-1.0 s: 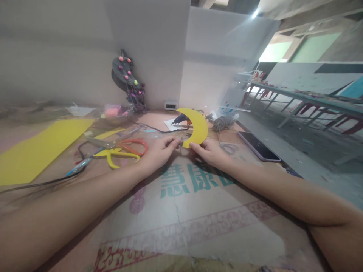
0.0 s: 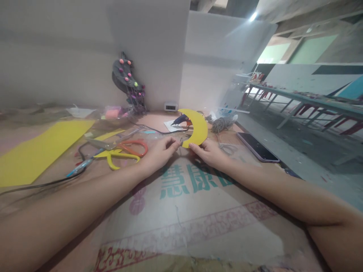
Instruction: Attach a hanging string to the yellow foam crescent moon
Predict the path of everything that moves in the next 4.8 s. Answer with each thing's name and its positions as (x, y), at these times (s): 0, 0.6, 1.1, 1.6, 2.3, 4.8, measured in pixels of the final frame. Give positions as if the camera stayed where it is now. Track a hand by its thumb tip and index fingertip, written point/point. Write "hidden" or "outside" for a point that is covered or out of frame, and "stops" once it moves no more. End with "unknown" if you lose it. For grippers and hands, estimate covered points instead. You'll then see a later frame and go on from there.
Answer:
right hand: (190, 144)/(191, 154) (190, 145)/(192, 155) (192, 144)/(192, 145) (189, 147)/(189, 152) (189, 147)/(186, 151) unknown

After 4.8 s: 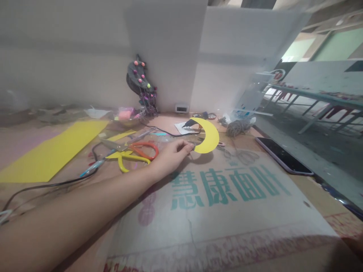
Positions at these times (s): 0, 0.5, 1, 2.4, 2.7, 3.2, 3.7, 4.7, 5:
yellow foam crescent moon: (212, 135) (202, 120) (213, 129) (219, 133) (219, 133) (219, 132) (218, 137) (201, 167) (199, 176)
short gray string loop: (194, 146) (185, 135) (192, 142) (193, 143) (193, 143) (194, 143) (193, 142) (191, 143) (196, 145)
left hand: (193, 145)/(191, 152) (183, 133)/(183, 144) (190, 141)/(189, 149) (193, 143)/(192, 146) (193, 143)/(193, 146) (192, 143)/(193, 146) (192, 141)/(191, 147) (191, 142)/(193, 146) (195, 146)/(199, 146)

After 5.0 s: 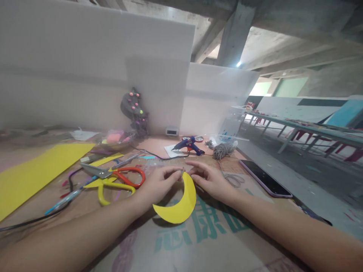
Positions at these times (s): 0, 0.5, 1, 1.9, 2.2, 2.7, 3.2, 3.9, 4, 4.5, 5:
yellow foam crescent moon: (187, 205) (187, 205) (188, 205) (182, 203) (181, 198) (184, 198) (185, 201) (186, 199) (186, 201) (184, 197) (184, 198)
short gray string loop: (183, 171) (183, 170) (184, 173) (184, 189) (183, 181) (184, 176) (185, 178) (185, 178) (186, 181) (183, 176) (182, 175)
blue hot glue gun: (188, 144) (188, 144) (188, 144) (188, 144) (188, 144) (188, 144) (187, 143) (215, 157) (217, 165) (210, 174) (208, 175)
left hand: (182, 172)/(187, 171) (183, 173)/(186, 172) (183, 174)/(187, 173) (181, 171)/(182, 172) (178, 168)/(179, 169) (178, 167)/(180, 170) (180, 169)/(181, 173) (181, 170)/(181, 175) (181, 170)/(181, 175) (178, 169)/(177, 174) (178, 169)/(177, 173)
right hand: (190, 175)/(183, 163) (190, 176)/(184, 164) (193, 174)/(187, 157) (191, 197)/(187, 196) (193, 191)/(184, 182) (205, 156)/(201, 151) (186, 150)/(189, 146) (209, 163)/(208, 168) (209, 169)/(210, 172) (204, 180)/(206, 181) (203, 181)/(203, 175)

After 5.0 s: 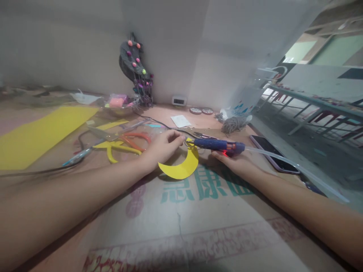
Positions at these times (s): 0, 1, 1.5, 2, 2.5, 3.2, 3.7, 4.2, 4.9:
blue hot glue gun: (218, 145) (218, 145) (218, 145) (218, 144) (219, 143) (218, 143) (224, 135) (202, 111) (197, 115)
right hand: (211, 151)/(210, 146) (211, 151)/(210, 147) (210, 151)/(211, 147) (211, 150)/(212, 151) (211, 149)/(211, 149) (212, 149)/(213, 149) (219, 141)/(216, 147) (200, 118)/(203, 119) (204, 123)/(205, 116)

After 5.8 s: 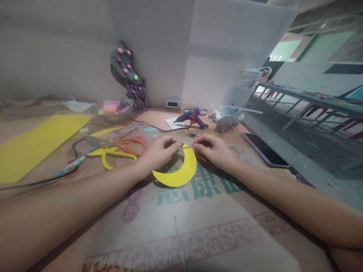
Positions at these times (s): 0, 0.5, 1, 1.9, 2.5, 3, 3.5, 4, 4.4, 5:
yellow foam crescent moon: (187, 172) (189, 177) (190, 177) (191, 183) (193, 180) (192, 166) (195, 169) (198, 171) (198, 176) (201, 181)
left hand: (182, 143)/(178, 149) (185, 149)/(182, 154) (186, 150)/(183, 155) (188, 153)/(185, 159) (188, 152)/(185, 157) (181, 141)/(181, 146) (182, 143)/(184, 141) (185, 145)/(182, 151) (187, 149)/(184, 155) (188, 152)/(186, 158)
right hand: (194, 145)/(193, 146) (195, 143)/(194, 145) (195, 144)/(194, 145) (194, 145)/(193, 147) (194, 144)/(191, 141) (196, 142)/(197, 152) (193, 146)/(197, 155) (198, 140)/(194, 140) (191, 151)/(185, 142) (191, 147)/(190, 149)

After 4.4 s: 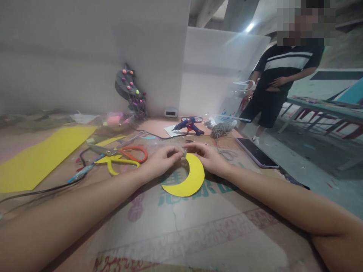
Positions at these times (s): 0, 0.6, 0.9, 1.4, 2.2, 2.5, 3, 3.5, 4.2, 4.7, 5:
yellow foam crescent moon: (195, 178) (198, 183) (197, 175) (193, 170) (195, 173) (196, 173) (189, 167) (190, 170) (193, 178) stops
short gray string loop: (184, 153) (186, 156) (184, 154) (181, 149) (183, 151) (183, 151) (180, 147) (181, 147) (184, 152) (184, 155) (184, 156)
small thread snips: (189, 141) (189, 141) (189, 141) (189, 141) (189, 141) (189, 141) (189, 141) (189, 141) (189, 141) (195, 145) (202, 130)
left hand: (184, 154)/(182, 160) (185, 157)/(184, 162) (184, 153)/(180, 158) (179, 149)/(180, 150) (182, 153)/(183, 152) (182, 152)/(180, 153) (177, 147)/(179, 147) (180, 149)/(179, 154) (183, 154)/(181, 164) stops
right hand: (188, 155)/(182, 148) (188, 152)/(187, 154) (192, 145)/(187, 145) (188, 153)/(190, 157) (188, 153)/(191, 159) (188, 153)/(191, 159) (185, 159)/(187, 160) (185, 159)/(187, 162) (197, 144)/(192, 140) (201, 142)/(199, 142) (208, 126)/(207, 126)

